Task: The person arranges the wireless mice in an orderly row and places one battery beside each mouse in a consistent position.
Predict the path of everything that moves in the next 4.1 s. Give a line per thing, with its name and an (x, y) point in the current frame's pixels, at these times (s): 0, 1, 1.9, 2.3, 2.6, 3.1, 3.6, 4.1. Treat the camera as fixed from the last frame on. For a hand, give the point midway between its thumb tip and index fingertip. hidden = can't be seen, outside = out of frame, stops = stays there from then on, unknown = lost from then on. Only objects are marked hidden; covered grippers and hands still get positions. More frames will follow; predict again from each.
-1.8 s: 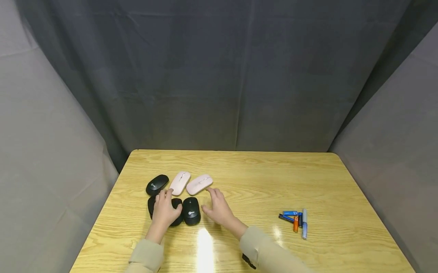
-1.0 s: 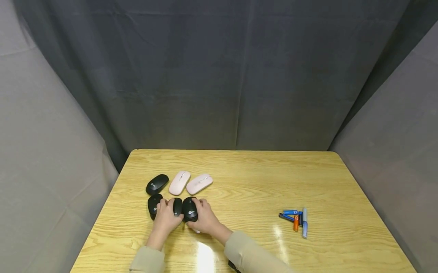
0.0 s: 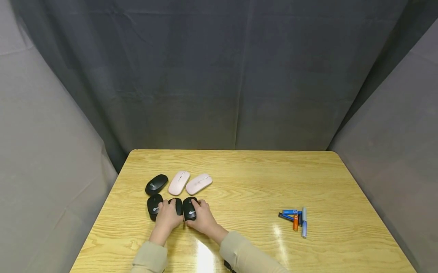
black wireless mouse: (190, 209) (202, 205) (241, 186) (254, 184) (260, 183) (265, 186) (265, 188) (263, 189)
black wireless mouse: (175, 210) (177, 211) (207, 185) (217, 183) (222, 183) (229, 184) stops
left hand: (187, 206) (192, 205) (218, 182) (229, 179) (234, 179) (240, 180) stops
right hand: (197, 208) (209, 203) (246, 185) (259, 182) (265, 181) (271, 183) (270, 185) (268, 186)

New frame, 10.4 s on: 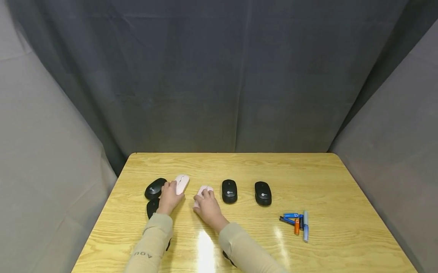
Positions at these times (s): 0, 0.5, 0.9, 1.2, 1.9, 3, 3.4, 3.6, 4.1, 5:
pink wireless mouse: (180, 186) (180, 186) (180, 186) (180, 186) (188, 189) (193, 193) stops
pink wireless mouse: (203, 198) (205, 200) (206, 201) (208, 198) (241, 202) (270, 222) (270, 223) stops
left hand: (187, 187) (188, 186) (188, 187) (188, 187) (196, 191) (202, 193) (202, 193) (202, 193) (202, 192) (176, 181)
right hand: (201, 201) (207, 200) (207, 199) (210, 196) (241, 201) (270, 217) (269, 218) (268, 219) (268, 218) (237, 206)

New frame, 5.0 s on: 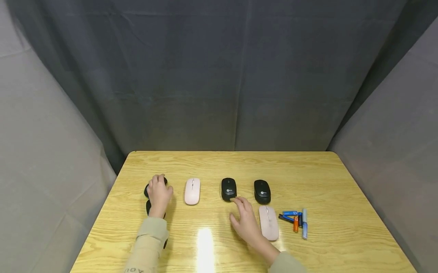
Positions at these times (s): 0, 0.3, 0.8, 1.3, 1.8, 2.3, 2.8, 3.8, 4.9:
black wireless mouse: (156, 187) (156, 187) (156, 186) (156, 186) (156, 186) (156, 186) (154, 187) (150, 192) (153, 200)
black wireless mouse: (154, 210) (154, 210) (154, 210) (154, 210) (156, 210) (155, 210) (158, 212) (165, 215) (180, 213)
left hand: (176, 179) (169, 182) (165, 185) (162, 186) (162, 185) (163, 186) (162, 187) (158, 193) (161, 202)
right hand: (237, 204) (208, 202) (181, 208) (170, 215) (162, 220) (163, 222) (168, 222) (170, 220) (186, 214)

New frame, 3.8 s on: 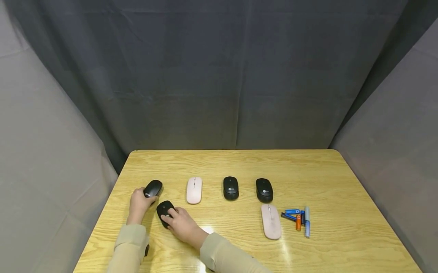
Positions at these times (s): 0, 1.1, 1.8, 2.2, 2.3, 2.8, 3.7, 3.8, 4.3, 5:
black wireless mouse: (152, 191) (154, 199) (175, 209) (182, 214) (184, 215) (188, 218) (189, 221) stops
black wireless mouse: (167, 215) (183, 212) (215, 206) (227, 209) (229, 210) (233, 214) stops
left hand: (160, 192) (163, 202) (183, 211) (191, 217) (192, 218) (197, 221) (198, 220) (198, 220) (195, 199) (198, 181)
right hand: (172, 219) (188, 213) (219, 206) (230, 208) (232, 209) (235, 212) (234, 214) (234, 214) (245, 201) (302, 191)

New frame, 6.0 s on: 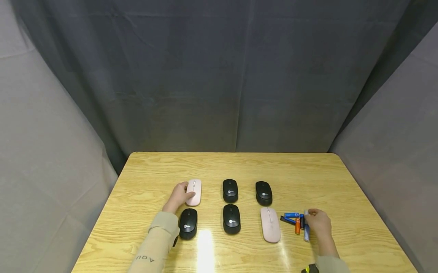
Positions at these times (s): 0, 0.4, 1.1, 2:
pale blue battery: (306, 217) (306, 216) (311, 210) (244, 176)
right hand: (311, 210) (312, 211) (317, 206) (252, 172)

